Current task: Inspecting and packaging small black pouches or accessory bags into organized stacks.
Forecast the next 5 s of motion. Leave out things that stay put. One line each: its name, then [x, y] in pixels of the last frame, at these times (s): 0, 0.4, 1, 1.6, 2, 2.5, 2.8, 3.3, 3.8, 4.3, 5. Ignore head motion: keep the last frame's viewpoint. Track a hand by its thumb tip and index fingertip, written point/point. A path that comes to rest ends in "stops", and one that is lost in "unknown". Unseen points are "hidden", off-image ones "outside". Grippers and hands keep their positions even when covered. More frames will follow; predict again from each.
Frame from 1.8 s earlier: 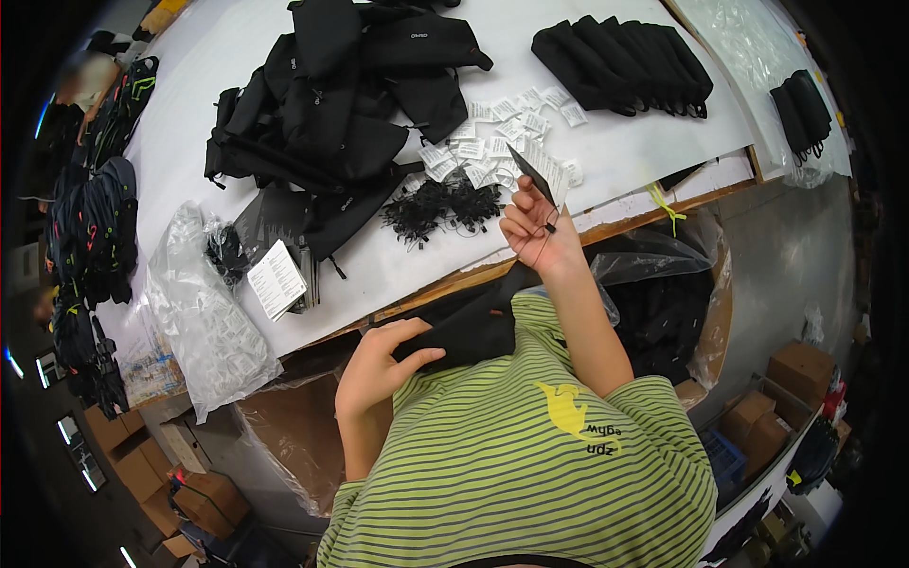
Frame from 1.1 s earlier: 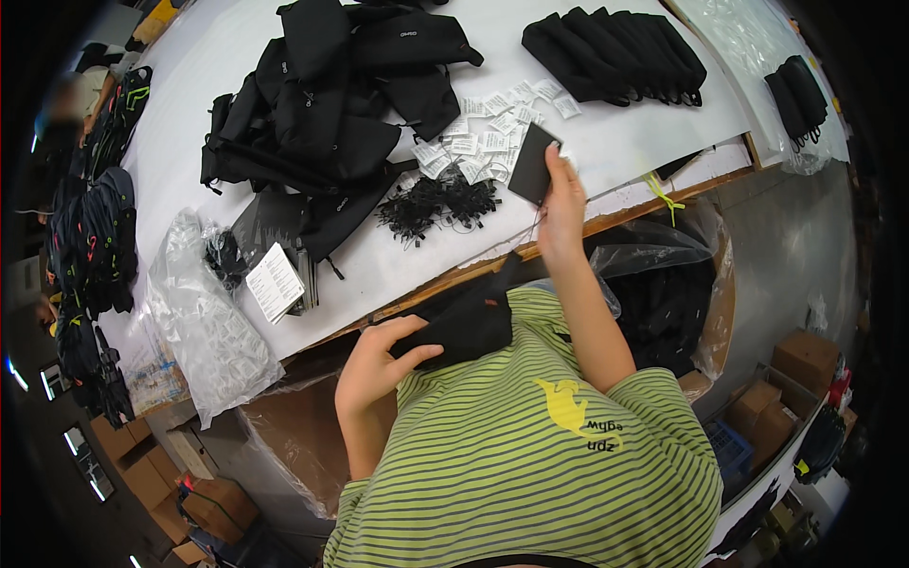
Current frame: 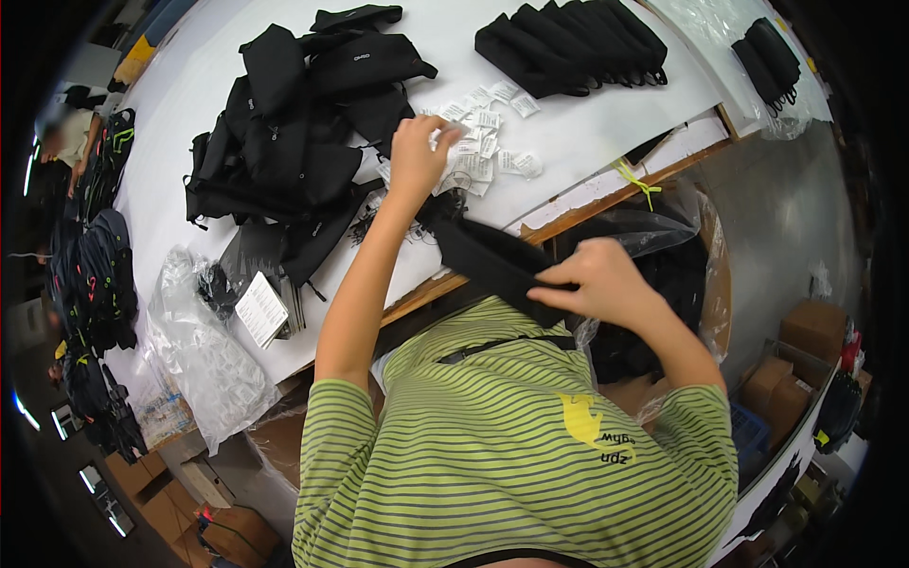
black zippered pouch: [500, 267] [441, 216] [405, 279] [366, 287] [381, 271] [402, 279] [431, 279] [690, 9] [646, 27] stops
black and white hang tag: [260, 310] [260, 310] [260, 310] [260, 310] [260, 310] [260, 310] [260, 310] [260, 310] [260, 310] [265, 310] [245, 346]
left hand: [455, 133]/[445, 130] [399, 210]/[334, 168] [409, 267]/[400, 241] [362, 255]/[365, 239] [365, 261]/[380, 245] [366, 285]/[364, 262] [378, 274]/[390, 263] [374, 329]/[383, 321] [317, 337]/[319, 331] [259, 326]/[249, 331] [240, 363]/[231, 353]
right hand: [539, 295]/[548, 280] [502, 254]/[502, 235] [472, 238]/[465, 213] [453, 326]/[447, 318] [448, 315]/[403, 306] [467, 275]/[447, 227] [495, 262]/[477, 241] [702, 35]/[715, 21] [666, 66]/[676, 43] [461, 181]/[464, 172] [484, 172]/[490, 167]

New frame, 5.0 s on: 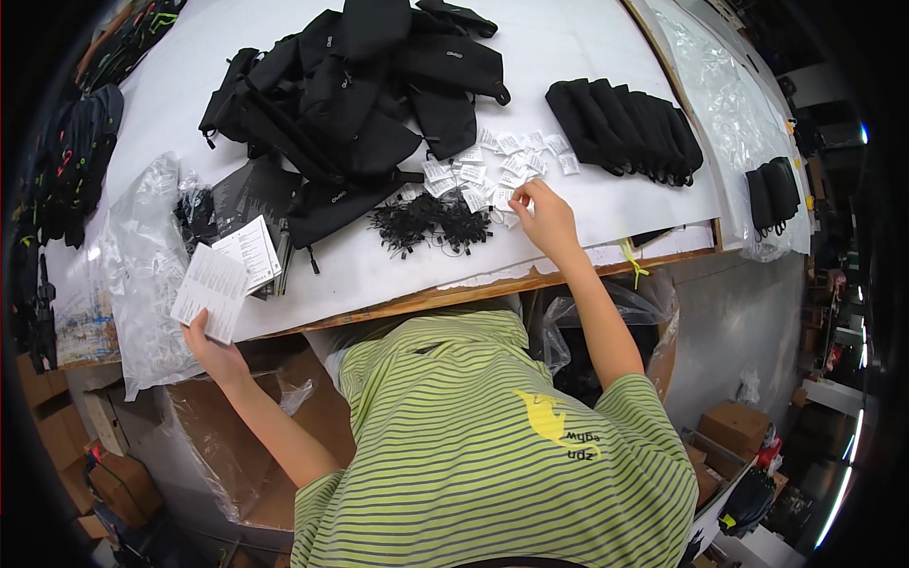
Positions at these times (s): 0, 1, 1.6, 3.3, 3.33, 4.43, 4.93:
black and white hang tag: [210, 291] [315, 313] [368, 307] [411, 316] [411, 316] [439, 329] [479, 310]
black tag string: hidden hidden [510, 213] [424, 291] [423, 291] [437, 291] [458, 271]
left hand: [198, 308]/[188, 294] [326, 303]/[315, 282] [383, 304]/[375, 287] [414, 308]/[410, 296] [414, 308]/[410, 297] [431, 287]/[430, 291] [401, 187]/[395, 172]
right hand: [512, 206]/[519, 204] [548, 211]/[555, 206] [507, 215]/[514, 210] [429, 298]/[432, 288] [429, 296]/[432, 287] [443, 301]/[447, 298] [465, 282]/[461, 282]

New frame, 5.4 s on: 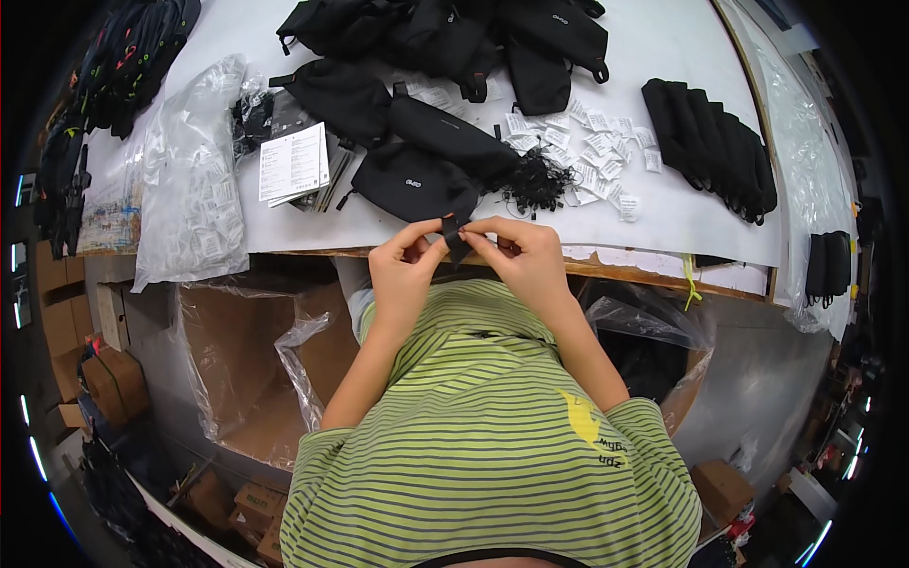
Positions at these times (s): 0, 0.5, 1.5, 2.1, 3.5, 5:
black zippered pouch: [413, 186] [420, 197] [412, 200] [411, 193] [434, 260] [386, 245]
black and white hang tag: [464, 256] [480, 264] [495, 239] [501, 297] hidden [550, 275]
black tag string: [459, 233] [486, 241] [477, 266] hidden hidden [494, 244]
left hand: [450, 241]/[444, 234] [419, 232]/[421, 230] [473, 267]/[463, 260] [445, 269]/[441, 253] [406, 294]/[418, 283] [372, 278]/[359, 265]
right hand: [473, 239]/[472, 229] [508, 237]/[510, 228] [485, 269]/[487, 269] [443, 230]/[448, 214] [485, 243]/[487, 234] [524, 298]/[526, 249]

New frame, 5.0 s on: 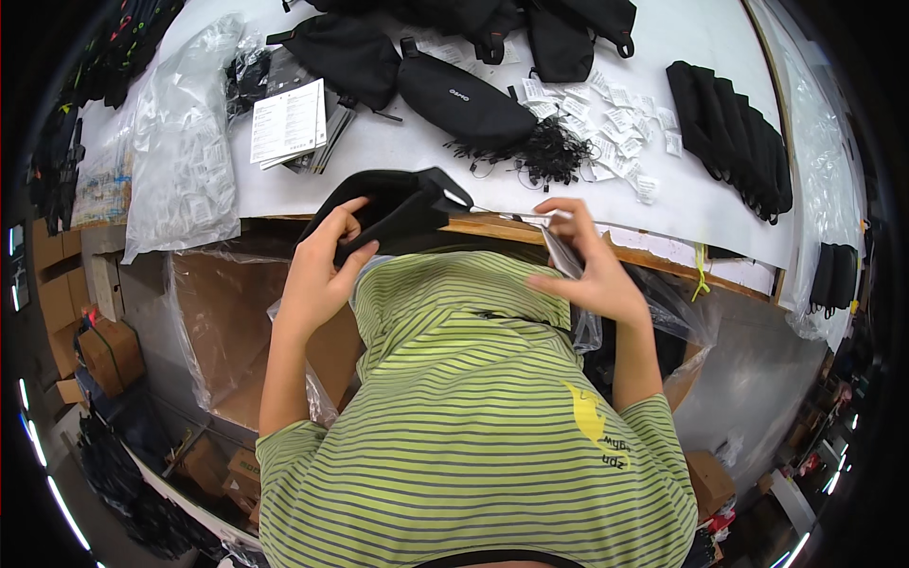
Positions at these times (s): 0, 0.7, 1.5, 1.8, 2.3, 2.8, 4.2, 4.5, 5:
black zippered pouch: [386, 210] [462, 304] [507, 282] [550, 229] [520, 231] [550, 183] [510, 205] [453, 153] [498, 166]
black and white hang tag: [562, 253] [575, 160] hidden hidden hidden hidden hidden hidden hidden
black tag string: [504, 214] [563, 228] hidden hidden hidden hidden hidden hidden hidden
white desiccant packet: hidden hidden hidden hidden [528, 65] [556, 121] hidden hidden hidden
left hand: [370, 245]/[356, 231] [434, 330]/[424, 305] [535, 93]/[528, 72] [529, 80]/[526, 65] [527, 62]/[532, 45] [554, 102]/[548, 93] [515, 189]/[516, 174] [437, 125]/[458, 120] [442, 161]/[425, 128]
right hand: [534, 276]/[539, 223] [576, 165]/[585, 201] [541, 333]/[556, 319] [579, 291]/[592, 281] [556, 279]/[569, 270] [576, 231]/[590, 226] [567, 176]/[580, 169] [512, 255]/[527, 243] [546, 226]/[544, 181]

